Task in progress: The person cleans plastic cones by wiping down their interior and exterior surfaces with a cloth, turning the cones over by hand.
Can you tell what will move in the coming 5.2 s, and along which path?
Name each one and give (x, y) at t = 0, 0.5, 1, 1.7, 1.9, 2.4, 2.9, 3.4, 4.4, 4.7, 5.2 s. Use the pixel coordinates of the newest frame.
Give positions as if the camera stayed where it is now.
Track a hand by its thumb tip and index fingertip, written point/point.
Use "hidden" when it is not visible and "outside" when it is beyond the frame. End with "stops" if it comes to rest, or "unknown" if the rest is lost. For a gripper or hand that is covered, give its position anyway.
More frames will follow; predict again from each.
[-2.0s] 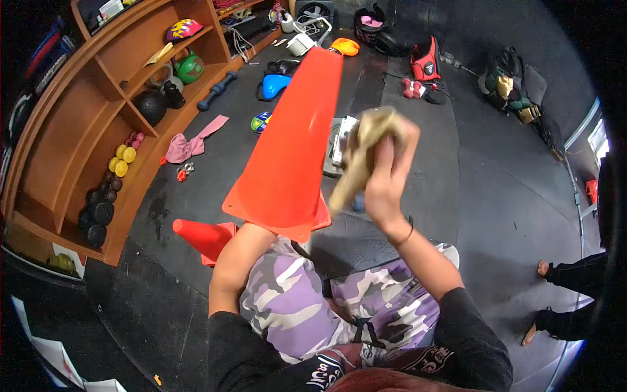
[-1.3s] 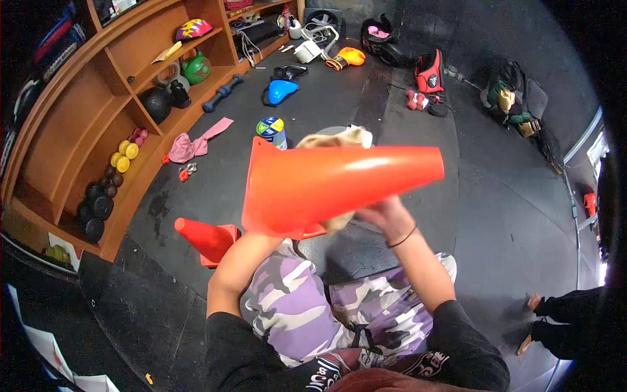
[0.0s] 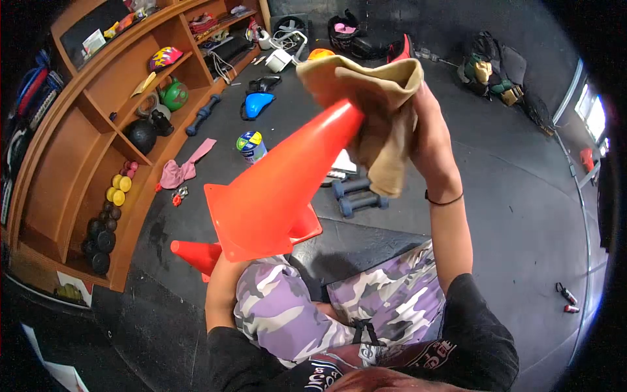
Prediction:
orange plastic cone: (279, 184) (282, 199) (304, 195) (294, 202) (304, 197) (292, 191) (289, 181) (298, 176) (382, 150) (332, 181) (365, 160)
beige cloth: (377, 108) (359, 135) (382, 134) (388, 133) (419, 114) (402, 132) (396, 137) (389, 149) (381, 229) (412, 194) (461, 129)
left hand: (389, 148)/(384, 126) (403, 140)/(397, 121) (420, 130)/(415, 115) (424, 118)/(418, 108) (425, 115)/(420, 105) (399, 112)/(394, 113) (360, 125)/(360, 126) (340, 148)/(346, 149) (335, 183)/(330, 146) (330, 176)/(319, 137) (351, 196)/(337, 158)
right hand: (416, 80)/(382, 66) (344, 150)/(352, 97) (405, 102)/(366, 104) (377, 138)/(373, 119) (414, 97)/(408, 86) (397, 107)/(384, 109) (383, 120)/(369, 118) (391, 120)/(366, 111) (421, 141)/(392, 135) (390, 141)/(368, 149) (506, 136)/(492, 112)

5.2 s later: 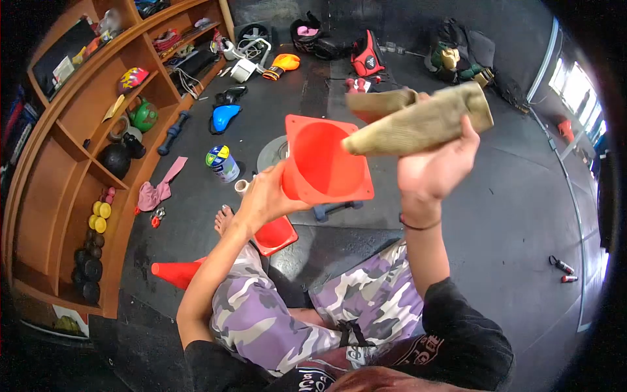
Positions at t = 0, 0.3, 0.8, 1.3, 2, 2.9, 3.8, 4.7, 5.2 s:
orange plastic cone: (323, 164) (311, 163) (325, 193) (371, 166) (372, 161) (304, 190) (329, 216) (338, 211) (342, 208)
beige cloth: (416, 120) (292, 173) (339, 199) hidden hidden hidden hidden hidden hidden
left hand: (313, 202)/(296, 165) (308, 200)/(293, 167) (319, 231)/(308, 198) (274, 181)/(275, 175) (277, 184)/(287, 191) (286, 163)/(306, 172) (331, 193)/(319, 194) (330, 188)/(336, 193) (344, 195)/(337, 198)
right hand: (467, 120)/(449, 97) (348, 155)/(353, 112) (337, 231)/(326, 162) (396, 170)/(384, 165) (402, 169)/(384, 162) (321, 222)/(319, 200) (326, 238)/(322, 220) (354, 222)/(337, 212) unknown

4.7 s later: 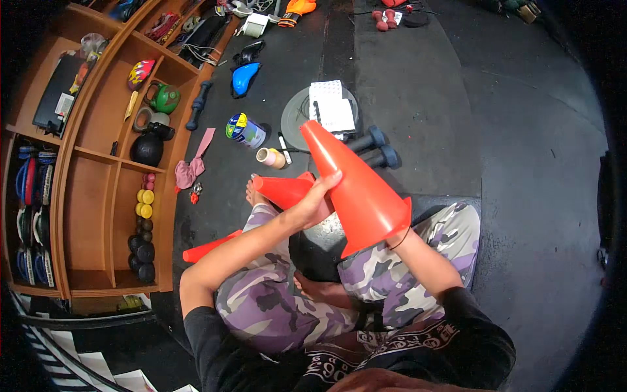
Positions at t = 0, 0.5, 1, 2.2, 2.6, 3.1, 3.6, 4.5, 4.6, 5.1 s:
left hand: (336, 170)/(352, 168) (356, 176)/(356, 172) (349, 169)/(356, 164) (337, 165)/(350, 168) (330, 157)/(348, 162) (329, 160)/(350, 161) (336, 158)/(357, 164) (349, 166)/(362, 170) (349, 165)/(362, 168) (344, 166)/(356, 166)

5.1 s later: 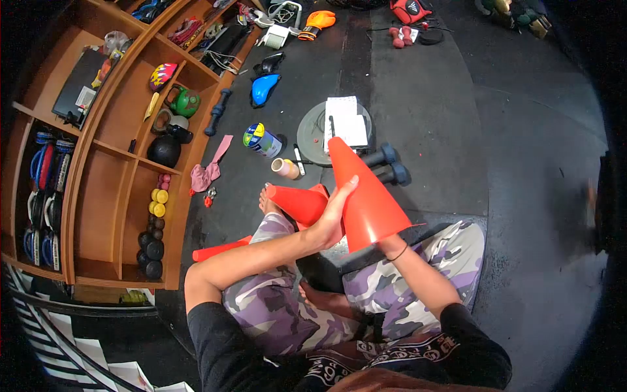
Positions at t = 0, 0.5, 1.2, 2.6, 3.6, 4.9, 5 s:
orange plastic cone: (363, 199) (375, 196) (370, 196) (368, 200) (162, 275) (215, 259) (215, 259)
left hand: (353, 180)/(364, 181) (378, 184)/(362, 176) (372, 187)/(373, 184) (350, 178)/(362, 177) (177, 260)/(172, 261) (243, 252)/(237, 247) (247, 243)/(244, 238)

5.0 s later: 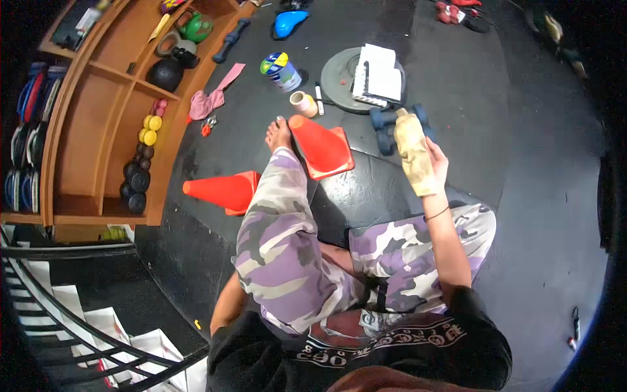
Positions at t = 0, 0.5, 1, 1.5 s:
left hand: (246, 180)/(243, 174) (307, 136)/(294, 127) (303, 122)/(296, 111) (300, 128)/(290, 123)

